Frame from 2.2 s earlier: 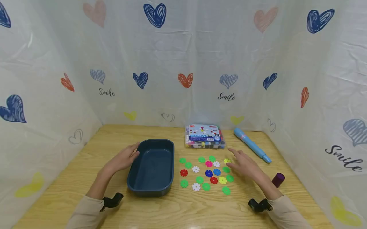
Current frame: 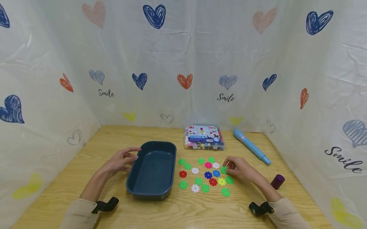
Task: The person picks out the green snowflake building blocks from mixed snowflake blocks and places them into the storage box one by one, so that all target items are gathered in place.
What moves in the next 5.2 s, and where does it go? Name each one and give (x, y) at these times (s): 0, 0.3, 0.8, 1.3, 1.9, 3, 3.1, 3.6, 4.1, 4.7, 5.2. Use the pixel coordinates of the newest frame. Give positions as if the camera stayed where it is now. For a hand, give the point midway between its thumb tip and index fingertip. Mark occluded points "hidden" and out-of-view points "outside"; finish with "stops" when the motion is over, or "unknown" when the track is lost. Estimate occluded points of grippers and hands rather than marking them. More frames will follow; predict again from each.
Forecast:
green snowflake block: (225, 170) (225, 169) (223, 166) (221, 164) (209, 158) (182, 148) (179, 147) (167, 145) (157, 146) (152, 150) (153, 155)
right hand: (225, 170) (225, 170) (223, 165) (221, 162) (208, 157) (180, 146) (176, 145) (165, 143) (154, 145) (150, 148) (149, 152)

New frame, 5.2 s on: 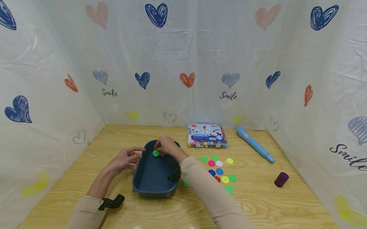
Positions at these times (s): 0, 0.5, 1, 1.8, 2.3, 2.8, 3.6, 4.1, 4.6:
right hand: (153, 150) (153, 152) (160, 143) (199, 151) (223, 163) (231, 176) stops

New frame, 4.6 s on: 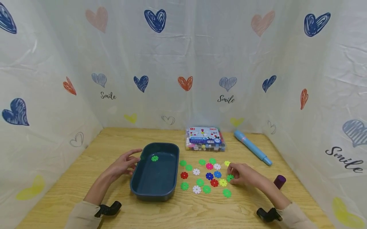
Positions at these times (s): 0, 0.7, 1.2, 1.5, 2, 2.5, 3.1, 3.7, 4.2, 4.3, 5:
green snowflake block: (231, 178) (230, 175) (222, 164) (211, 159) (191, 155) (173, 154) (159, 154) (153, 157) (153, 163) stops
right hand: (229, 180) (228, 176) (221, 165) (209, 160) (188, 155) (169, 154) (155, 152) (150, 156) (150, 161) (150, 160) (168, 149)

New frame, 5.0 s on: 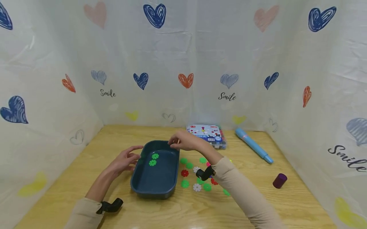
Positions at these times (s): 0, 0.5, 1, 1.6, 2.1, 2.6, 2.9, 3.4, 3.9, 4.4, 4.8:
green snowflake block: (227, 192) (227, 192) (227, 192) (227, 192) (228, 190) (228, 190) (227, 186) (213, 174) (193, 168) (175, 164) (163, 165)
right hand: (168, 148) (199, 165) (223, 184) (226, 193) (228, 192) (227, 190) (225, 186) (211, 173) (190, 167) (171, 163) (158, 163)

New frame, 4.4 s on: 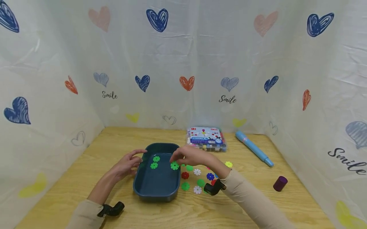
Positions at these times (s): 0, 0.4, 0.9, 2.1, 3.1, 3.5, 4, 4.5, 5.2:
green snowflake block: (175, 165) (163, 166) (153, 167) (152, 172) stops
right hand: (171, 164) (158, 164) (150, 166) (151, 164) (191, 163) (198, 175) (199, 184) stops

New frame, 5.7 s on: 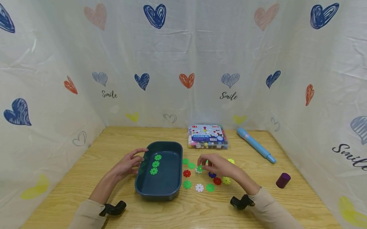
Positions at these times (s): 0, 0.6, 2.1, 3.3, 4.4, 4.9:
green snowflake block: (200, 168) (192, 162) (154, 158) (153, 176) stops
right hand: (198, 169) (190, 161) (149, 158) (149, 175) (180, 159) (202, 167)

